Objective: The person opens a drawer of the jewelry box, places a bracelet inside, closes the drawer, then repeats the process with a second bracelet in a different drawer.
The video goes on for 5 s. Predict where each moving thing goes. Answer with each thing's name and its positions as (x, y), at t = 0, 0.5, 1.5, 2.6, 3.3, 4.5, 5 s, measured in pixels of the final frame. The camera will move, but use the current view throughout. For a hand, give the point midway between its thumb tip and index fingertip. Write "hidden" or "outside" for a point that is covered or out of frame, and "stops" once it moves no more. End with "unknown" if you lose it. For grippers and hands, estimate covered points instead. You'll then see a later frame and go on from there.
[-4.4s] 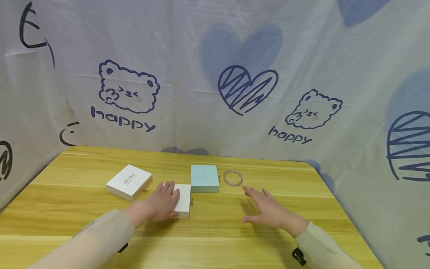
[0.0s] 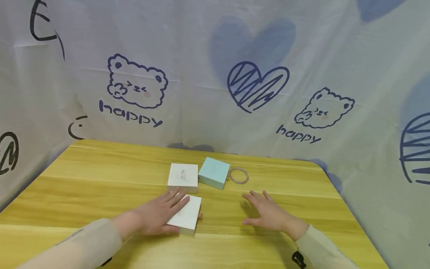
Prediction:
white jewelry box with sliding drawer: (184, 214) (192, 213) (210, 209) (212, 210) (213, 210) (219, 210) (219, 210)
right hand: (239, 204) (233, 205) (222, 203) (227, 204) (231, 204) (240, 206) (243, 198)

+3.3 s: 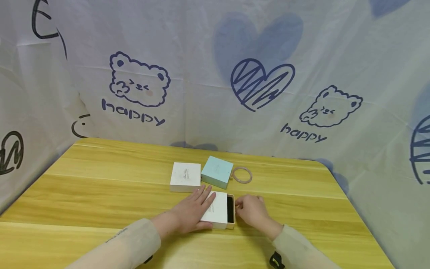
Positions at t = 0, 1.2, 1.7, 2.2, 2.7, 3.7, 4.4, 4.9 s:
pale purple bangle bracelet: (243, 175) (243, 175) (243, 175) (243, 175) (242, 176) (242, 177) (249, 181) (253, 185)
right hand: (234, 204) (244, 206) (246, 197) (246, 174) (240, 173) (238, 175) (247, 179) (251, 181)

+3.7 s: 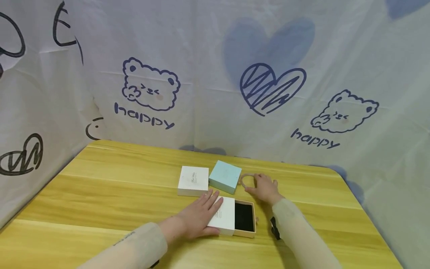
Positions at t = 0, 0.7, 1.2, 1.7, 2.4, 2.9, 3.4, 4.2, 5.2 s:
pale purple bangle bracelet: (251, 182) (258, 187) (261, 191) (263, 196) (251, 209) (246, 214) (244, 214) (243, 214) (240, 216)
right hand: (246, 180) (255, 184) (259, 186) (260, 192) (249, 205) (243, 210) (239, 211) (236, 211) (247, 204)

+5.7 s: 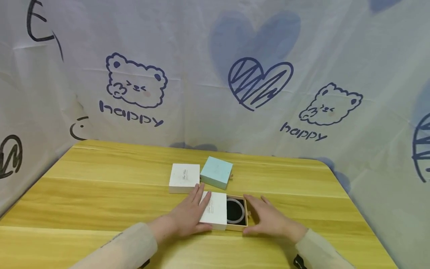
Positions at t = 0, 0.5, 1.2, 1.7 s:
right hand: (240, 208) (238, 208) (232, 207) (229, 207)

